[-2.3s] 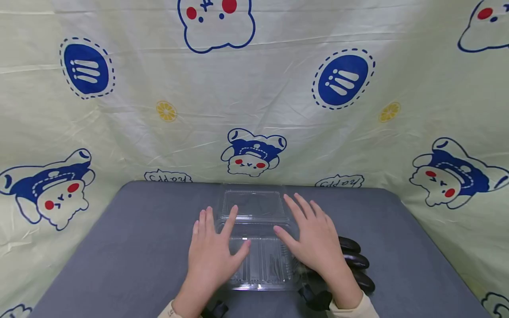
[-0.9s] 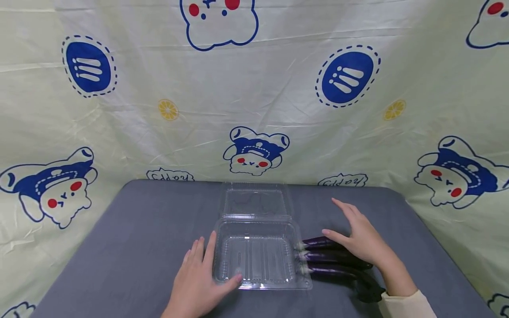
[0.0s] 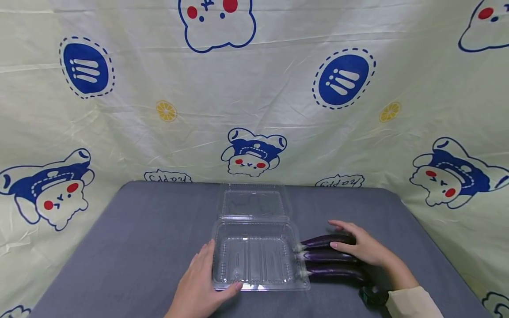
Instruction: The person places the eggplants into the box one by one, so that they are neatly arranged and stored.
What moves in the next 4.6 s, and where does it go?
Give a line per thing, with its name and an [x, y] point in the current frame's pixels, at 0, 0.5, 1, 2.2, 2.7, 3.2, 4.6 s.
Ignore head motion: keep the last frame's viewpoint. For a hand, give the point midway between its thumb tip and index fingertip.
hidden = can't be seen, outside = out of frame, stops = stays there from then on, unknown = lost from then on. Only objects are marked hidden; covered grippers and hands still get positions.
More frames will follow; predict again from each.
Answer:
long purple eggplant: [327, 240] [325, 240] [326, 239] [329, 215] [299, 216] [280, 225] [258, 241]
right hand: [337, 230] [334, 236] [334, 235] [341, 213] [311, 213] [291, 221] [269, 239]

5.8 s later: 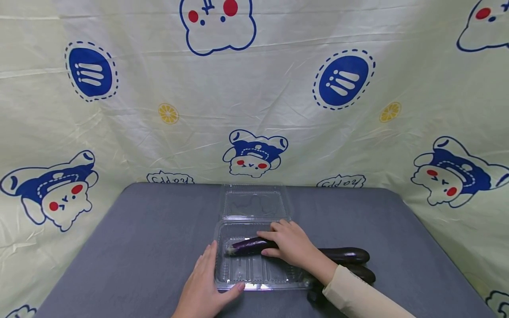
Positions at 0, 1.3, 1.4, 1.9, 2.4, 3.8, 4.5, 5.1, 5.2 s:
long purple eggplant: [339, 255] [339, 255] [339, 255] [339, 255] [339, 255] [334, 254] [333, 235] [309, 224] [300, 227]
right hand: [267, 242] [281, 233] [285, 231] [307, 229] [326, 240] [327, 249] [331, 232] [308, 221] [300, 223]

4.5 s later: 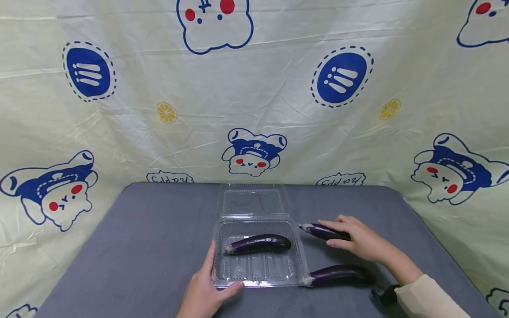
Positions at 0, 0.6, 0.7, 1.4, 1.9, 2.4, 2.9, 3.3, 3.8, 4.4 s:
long purple eggplant: [331, 233] [306, 223] [297, 226] [263, 240] [259, 248] [256, 253] stops
right hand: [330, 230] [307, 219] [299, 222] [267, 237] [258, 245] [255, 252] [255, 255] [253, 255] [255, 255] [275, 246]

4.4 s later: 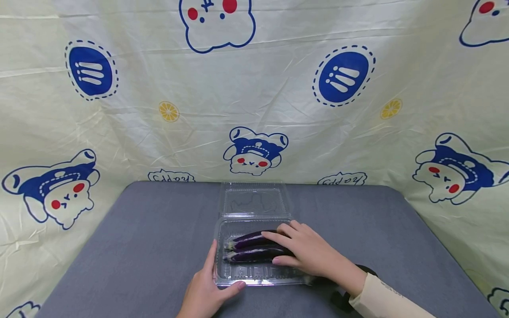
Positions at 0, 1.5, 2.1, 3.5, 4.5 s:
long purple eggplant: [347, 275] [340, 274] [341, 274] [296, 236] [259, 258]
right hand: [276, 245] [332, 269] [335, 272] [298, 234] [260, 257]

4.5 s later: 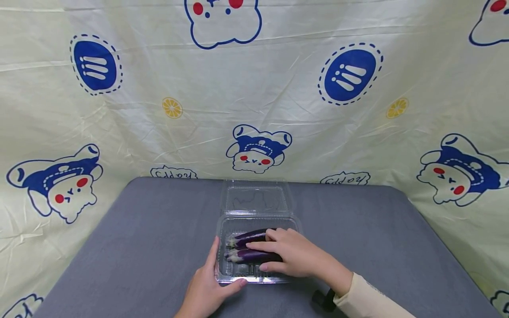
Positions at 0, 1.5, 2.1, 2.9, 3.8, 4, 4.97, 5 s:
left hand: [241, 254] [241, 254] [241, 254] [241, 253] [221, 214] [223, 210] [235, 202] [235, 202]
right hand: [262, 256] [258, 267] [258, 267] [271, 251] [303, 203] stops

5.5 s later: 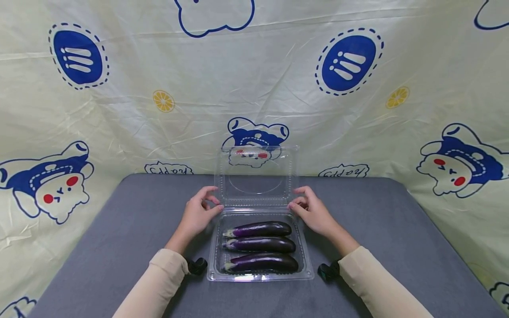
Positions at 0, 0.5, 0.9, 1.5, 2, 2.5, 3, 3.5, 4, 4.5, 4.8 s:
clear plastic clamshell box: [258, 223] [260, 230] [260, 239] [260, 240] [260, 243] stops
left hand: [231, 197] [228, 207] [225, 213] [223, 214] [224, 223] [225, 236] [226, 248] stops
right hand: [299, 198] [302, 207] [308, 214] [313, 212] [313, 220] [311, 233] [314, 244] stops

